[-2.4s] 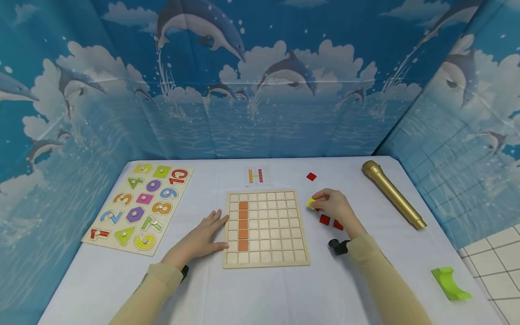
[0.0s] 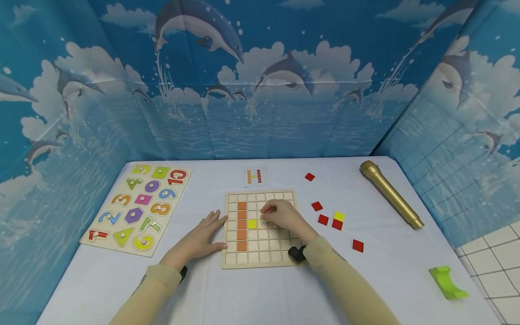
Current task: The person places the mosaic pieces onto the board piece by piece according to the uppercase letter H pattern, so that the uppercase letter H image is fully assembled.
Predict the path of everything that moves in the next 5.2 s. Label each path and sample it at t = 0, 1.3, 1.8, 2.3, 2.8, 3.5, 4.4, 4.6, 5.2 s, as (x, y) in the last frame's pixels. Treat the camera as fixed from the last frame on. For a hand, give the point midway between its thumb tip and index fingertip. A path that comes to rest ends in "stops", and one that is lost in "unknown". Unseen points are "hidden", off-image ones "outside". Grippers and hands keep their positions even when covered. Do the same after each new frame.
yellow square tile: (339, 217) (339, 217) (339, 217) (338, 215) (339, 215) (333, 212) (269, 220) (266, 221) (262, 224)
right hand: (270, 216) (346, 206) (346, 210) (346, 215) (346, 217) (338, 214) (277, 219) (273, 219) (271, 222)

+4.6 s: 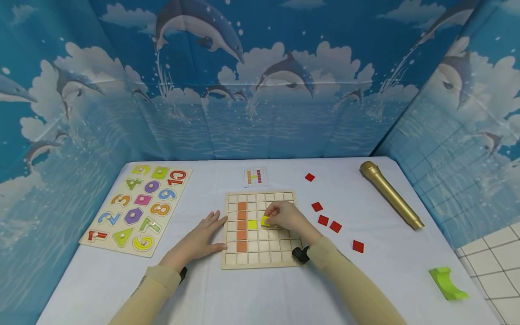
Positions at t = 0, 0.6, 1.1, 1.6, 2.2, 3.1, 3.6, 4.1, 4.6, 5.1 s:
red square tile: (317, 207) (317, 207) (317, 207) (317, 207) (317, 207) (317, 206) (316, 205) (312, 203) (288, 199) (275, 201)
right hand: (273, 220) (271, 222) (271, 223) (293, 206) (324, 196) (323, 204) (323, 207) (318, 204) (295, 199) (282, 199)

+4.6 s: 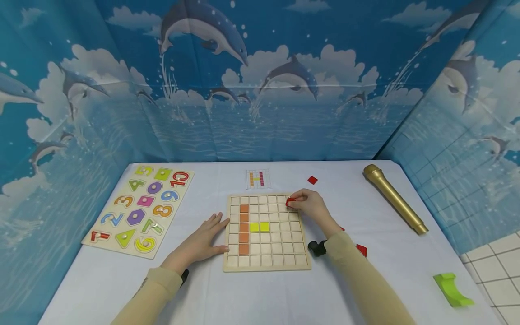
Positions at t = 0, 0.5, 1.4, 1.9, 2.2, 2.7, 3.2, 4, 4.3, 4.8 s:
red square tile: (290, 201) (277, 203) (273, 208) stops
right hand: (297, 201) (285, 201) (281, 205) (282, 203) (299, 201) (329, 209) (334, 211) (331, 220) stops

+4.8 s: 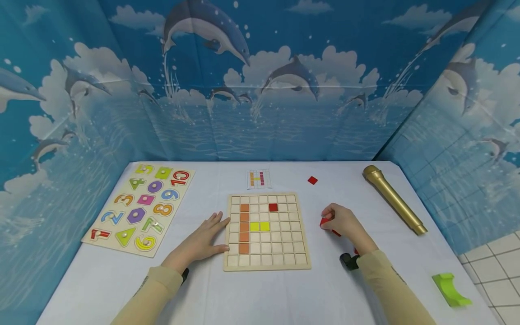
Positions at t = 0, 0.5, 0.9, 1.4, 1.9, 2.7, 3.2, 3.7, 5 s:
red square tile: (326, 220) (315, 217) (293, 214) (277, 214) (275, 216) stops
right hand: (330, 222) (321, 215) (298, 210) (283, 211) (281, 214) (282, 214) (301, 212) (335, 219) (345, 226)

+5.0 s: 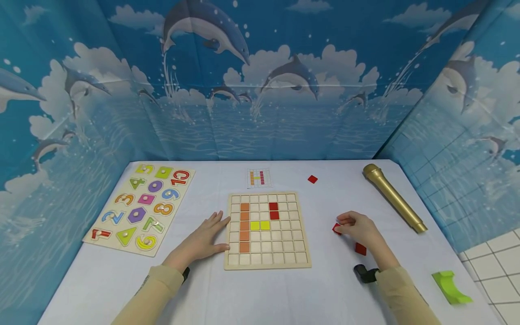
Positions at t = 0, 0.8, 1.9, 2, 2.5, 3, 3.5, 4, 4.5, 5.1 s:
red square tile: (337, 228) (338, 227) (276, 222) stops
right hand: (345, 224) (343, 227) (282, 219) (282, 221) (282, 224) (295, 222) (338, 226) (367, 237) (369, 242) (366, 247)

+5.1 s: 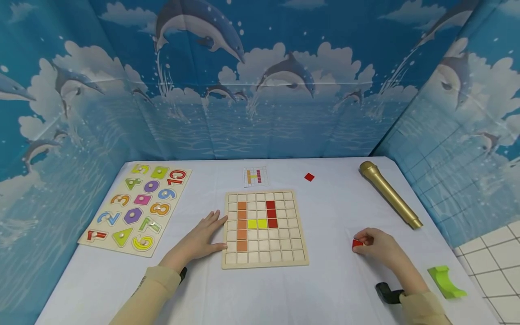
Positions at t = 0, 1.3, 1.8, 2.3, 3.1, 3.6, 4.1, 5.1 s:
red square tile: (357, 244) (279, 229) (274, 233) stops
right hand: (363, 244) (286, 230) (282, 233) (283, 233) (316, 175) (319, 171) (317, 173) (316, 178)

